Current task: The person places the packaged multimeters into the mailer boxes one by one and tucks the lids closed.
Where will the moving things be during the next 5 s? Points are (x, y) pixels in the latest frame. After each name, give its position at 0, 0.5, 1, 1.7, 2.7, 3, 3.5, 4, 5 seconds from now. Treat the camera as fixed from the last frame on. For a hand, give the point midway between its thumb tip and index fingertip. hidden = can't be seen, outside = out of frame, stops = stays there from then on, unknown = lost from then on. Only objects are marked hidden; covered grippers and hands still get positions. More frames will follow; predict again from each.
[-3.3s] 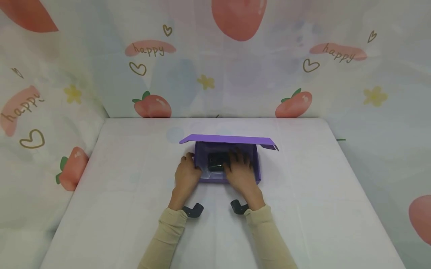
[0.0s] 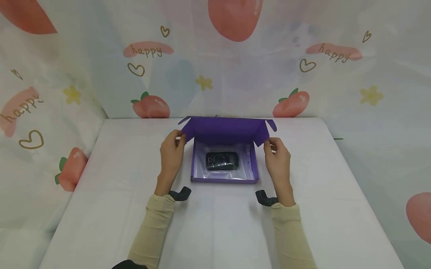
purple mailer box: (225, 153) (225, 151) (225, 153) (225, 159) (225, 159) (225, 159) (224, 159) (224, 161) (224, 163)
left hand: (193, 135) (200, 133) (198, 138) (195, 141) (201, 137) (203, 140) (201, 143) (202, 147) (202, 152)
right hand: (274, 141) (268, 136) (267, 141) (269, 144) (265, 139) (264, 141) (263, 147) (262, 153) (262, 160)

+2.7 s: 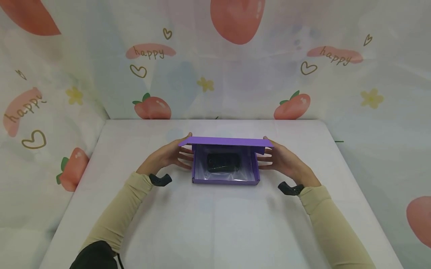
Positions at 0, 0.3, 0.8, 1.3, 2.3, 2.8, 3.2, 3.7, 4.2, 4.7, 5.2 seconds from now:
left hand: (202, 139) (204, 141) (202, 144) (203, 148) (203, 153) (204, 170) (228, 182) stops
right hand: (266, 141) (265, 142) (264, 149) (263, 155) (263, 162) (272, 177) (269, 183) (266, 186) stops

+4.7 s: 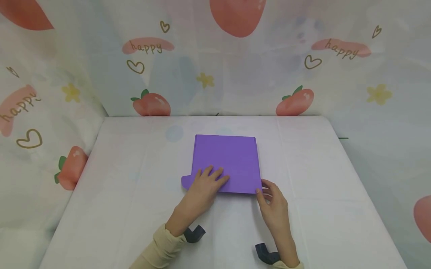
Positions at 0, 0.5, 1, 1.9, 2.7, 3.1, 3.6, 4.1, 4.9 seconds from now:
left hand: (229, 181) (229, 182) (228, 181) (228, 182) (230, 183) (230, 183) (229, 183) (215, 183) (200, 182)
right hand: (267, 185) (267, 186) (266, 186) (266, 187) (266, 187) (266, 187) (256, 182) (255, 188) (258, 187)

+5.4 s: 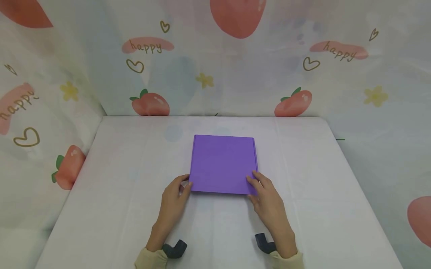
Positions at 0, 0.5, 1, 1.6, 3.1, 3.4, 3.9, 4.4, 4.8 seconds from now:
right hand: (256, 187) (257, 188) (257, 187) (259, 185) (265, 180) (264, 181) (262, 184) (264, 186) (260, 185)

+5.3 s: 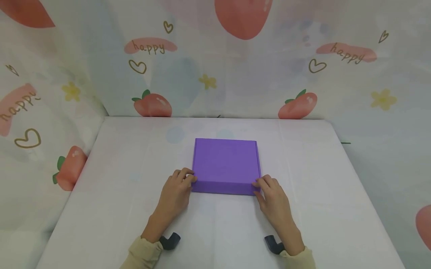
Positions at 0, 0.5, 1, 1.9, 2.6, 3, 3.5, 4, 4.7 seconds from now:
left hand: (201, 183) (202, 181) (201, 174) (202, 174) (203, 168) (203, 168) (203, 165) (205, 155) (205, 138)
right hand: (263, 189) (265, 187) (266, 180) (265, 179) (265, 174) (266, 174) (267, 172) (267, 162) (268, 144)

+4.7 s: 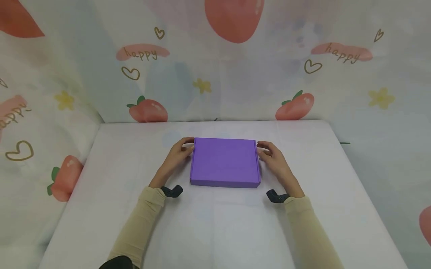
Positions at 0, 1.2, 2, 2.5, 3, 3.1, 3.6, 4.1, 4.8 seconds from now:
left hand: (202, 142) (205, 142) (203, 155) (202, 157) (202, 163) (202, 164) (201, 168) (204, 172) (206, 176)
right hand: (265, 147) (263, 145) (266, 161) (264, 164) (262, 168) (263, 169) (263, 171) (259, 177) (260, 177)

